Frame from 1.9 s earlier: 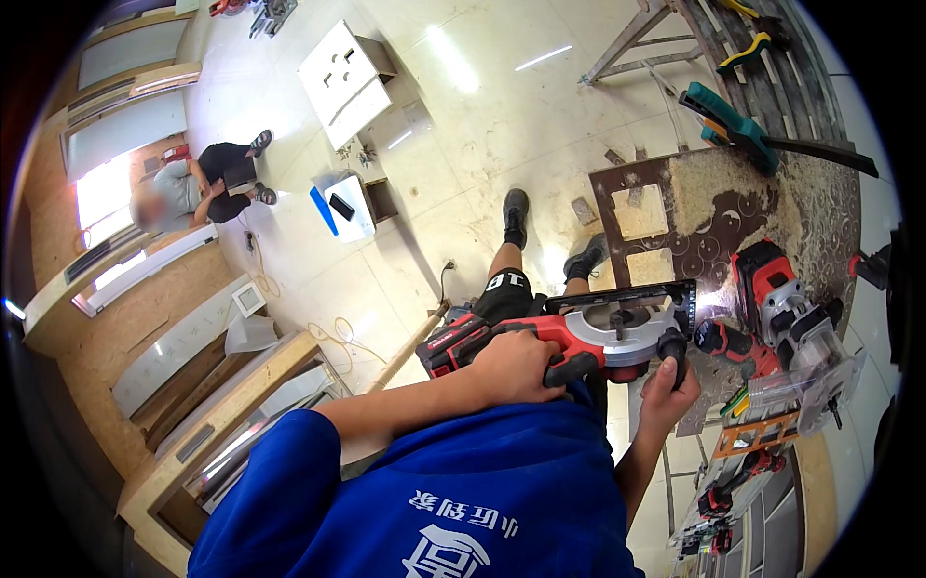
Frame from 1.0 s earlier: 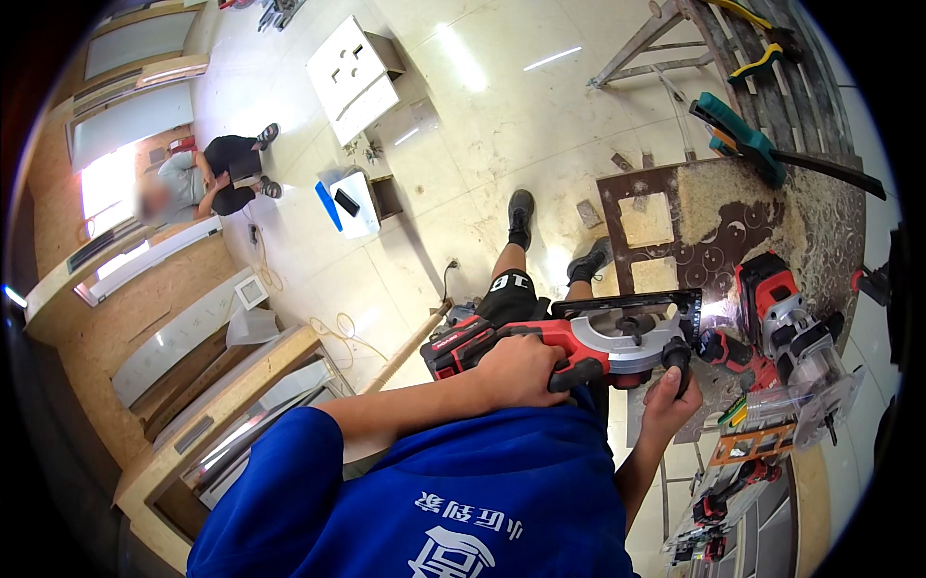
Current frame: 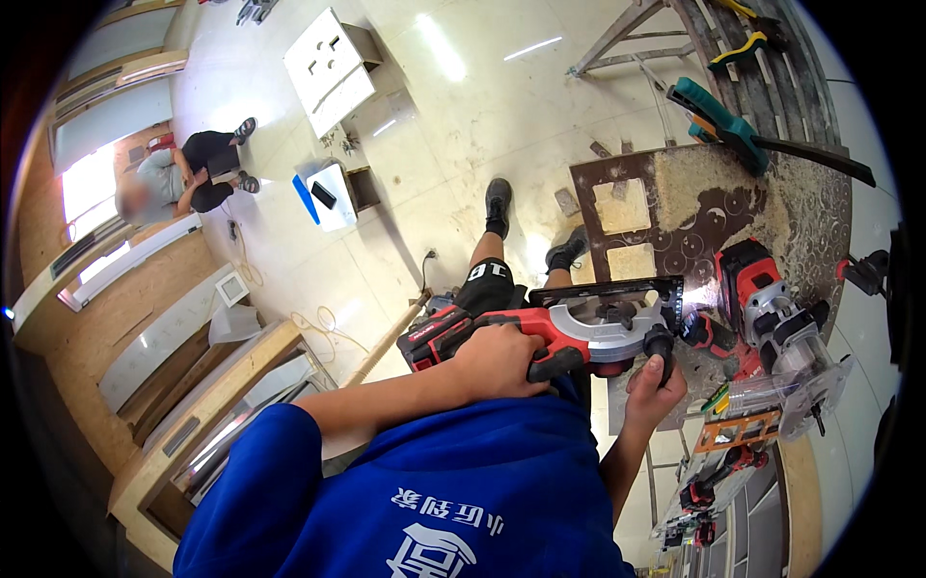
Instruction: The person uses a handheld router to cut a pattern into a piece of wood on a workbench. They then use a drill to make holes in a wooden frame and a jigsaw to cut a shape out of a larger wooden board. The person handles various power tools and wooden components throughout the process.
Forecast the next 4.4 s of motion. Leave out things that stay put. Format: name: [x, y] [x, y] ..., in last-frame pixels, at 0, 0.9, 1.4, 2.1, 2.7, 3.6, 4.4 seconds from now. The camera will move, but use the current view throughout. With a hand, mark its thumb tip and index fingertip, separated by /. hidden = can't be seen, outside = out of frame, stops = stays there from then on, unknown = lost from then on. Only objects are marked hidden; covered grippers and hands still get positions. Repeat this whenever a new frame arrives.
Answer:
red and silver cordless circular saw: [576, 329] [581, 329] [584, 327] [563, 309] [487, 280] [478, 242] [535, 336]
left hand: [541, 382]/[530, 359] [550, 383]/[538, 358] [552, 377]/[541, 352] [478, 339]/[477, 323] [403, 304]/[411, 286] [399, 275]/[398, 266] [472, 376]/[471, 351]
right hand: [655, 355]/[642, 366] [662, 354]/[650, 367] [664, 347]/[653, 356] [565, 339]/[576, 339] [451, 348]/[478, 344] [517, 366]/[521, 362] [582, 407]/[585, 403]

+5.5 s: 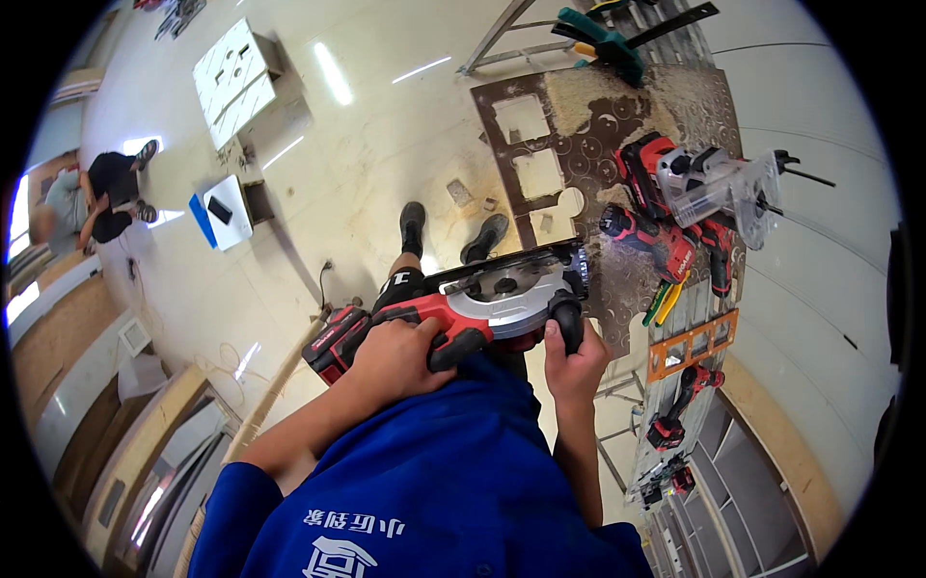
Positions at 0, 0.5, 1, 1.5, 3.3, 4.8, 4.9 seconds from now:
red and silver cordless circular saw: [475, 306] [464, 302] [471, 289] [472, 281] [478, 279] stops
left hand: [450, 367]/[436, 337] [437, 365]/[426, 336] [404, 348]/[399, 333] [407, 345]/[398, 332] [414, 341]/[406, 329] stops
right hand: [549, 321]/[560, 330] [534, 317]/[547, 323] [497, 307]/[523, 325] [493, 302]/[519, 321] [500, 298]/[521, 314] stops

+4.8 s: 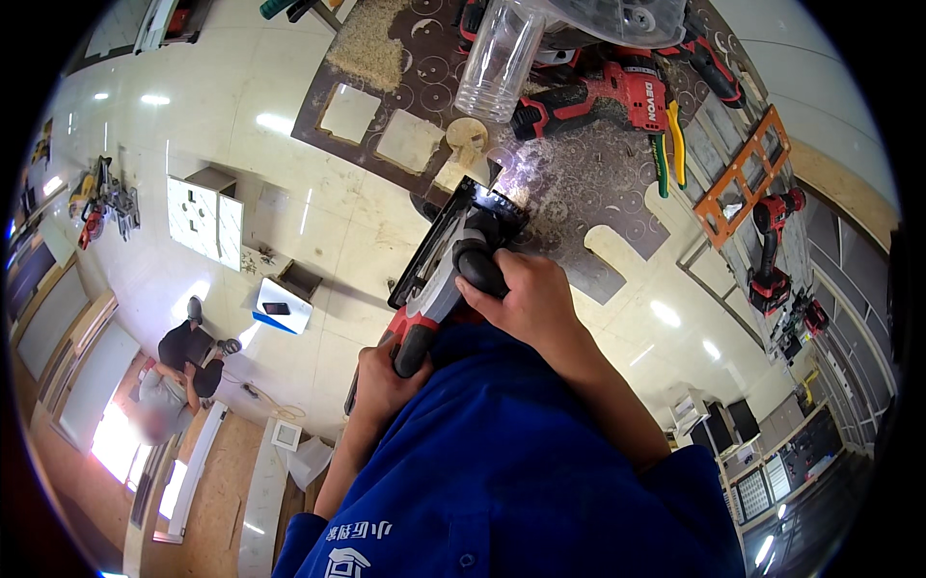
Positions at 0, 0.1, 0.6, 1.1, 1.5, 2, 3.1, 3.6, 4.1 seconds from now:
right hand: [458, 284]/[498, 278] [458, 283]/[498, 277] [463, 282]/[502, 278] [460, 281]/[500, 276] [465, 279]/[504, 276] [467, 279]/[504, 275] [468, 275]/[506, 271] stops

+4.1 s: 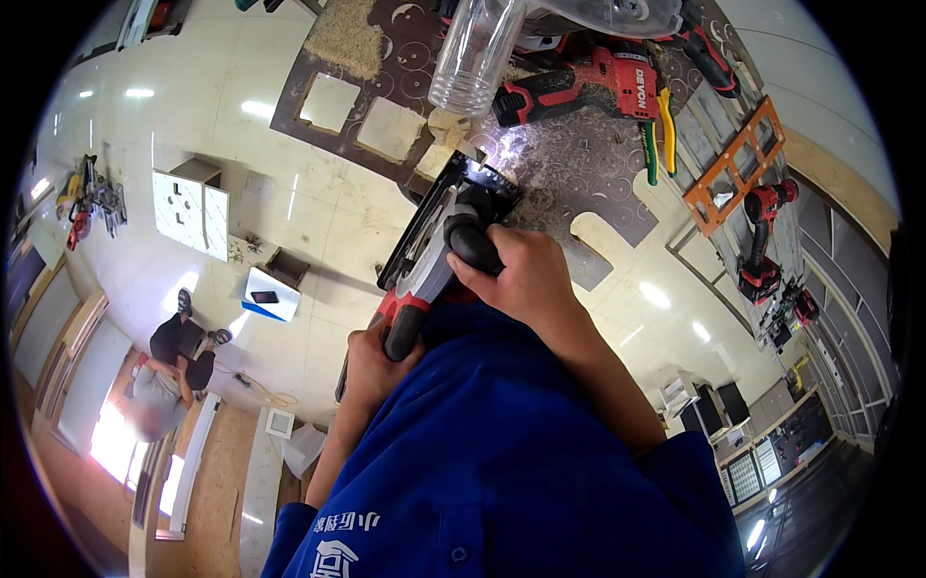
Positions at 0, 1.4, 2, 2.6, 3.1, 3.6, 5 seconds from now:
red and silver cordless circular saw: [433, 247] [439, 237] [401, 270] [336, 279] [313, 270] [297, 271] [272, 247]
left hand: [417, 340]/[405, 334] [423, 332]/[410, 324] [397, 351]/[386, 332] [339, 324]/[331, 322] [312, 307]/[306, 312] [296, 323]/[294, 331] [258, 323]/[253, 302]
right hand: [454, 259]/[490, 253] [456, 251]/[496, 244] [420, 288]/[461, 278] [476, 301]/[491, 283] [518, 282]/[526, 270] [495, 245]/[497, 237] [281, 282]/[312, 252]

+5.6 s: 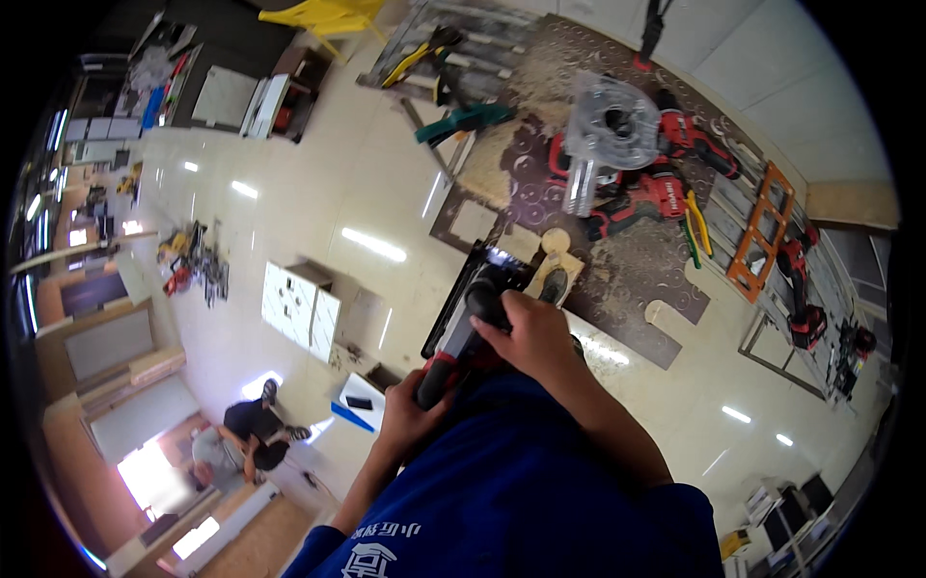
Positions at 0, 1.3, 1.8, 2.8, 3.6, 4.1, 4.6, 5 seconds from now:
right hand: [475, 320]/[509, 317] [469, 320]/[501, 317] [473, 314]/[505, 313] [475, 311]/[506, 311] [478, 307]/[505, 306] stops

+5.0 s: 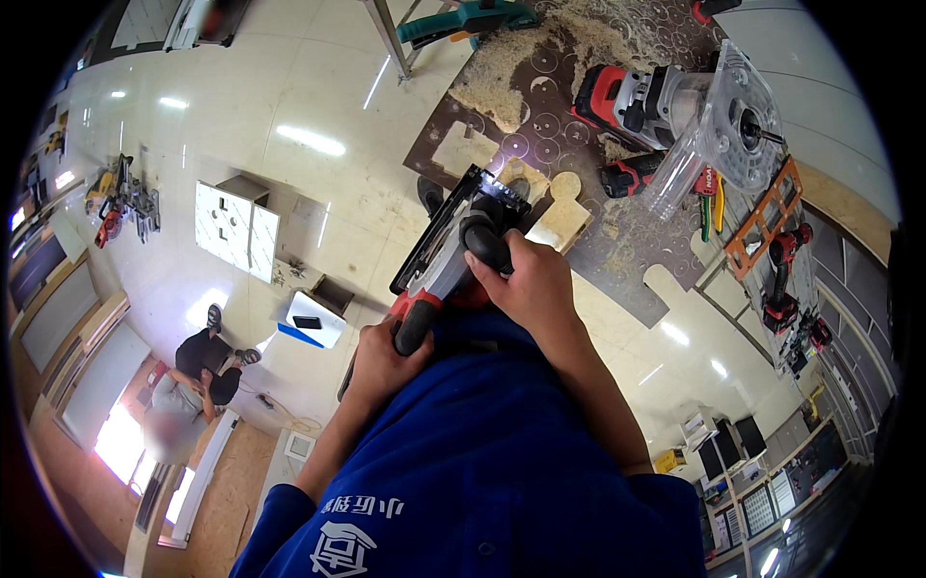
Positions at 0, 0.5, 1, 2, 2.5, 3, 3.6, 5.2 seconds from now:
red and silver cordless circular saw: [450, 254] [451, 251] [454, 249] [455, 245] [456, 243] [457, 243] [458, 240] [462, 234]
right hand: [472, 257]/[505, 256] [473, 254]/[507, 253] [472, 254]/[507, 254] [473, 251]/[509, 253] [476, 248]/[511, 247] [476, 247]/[512, 245] [478, 245]/[513, 242] [481, 239]/[515, 234]

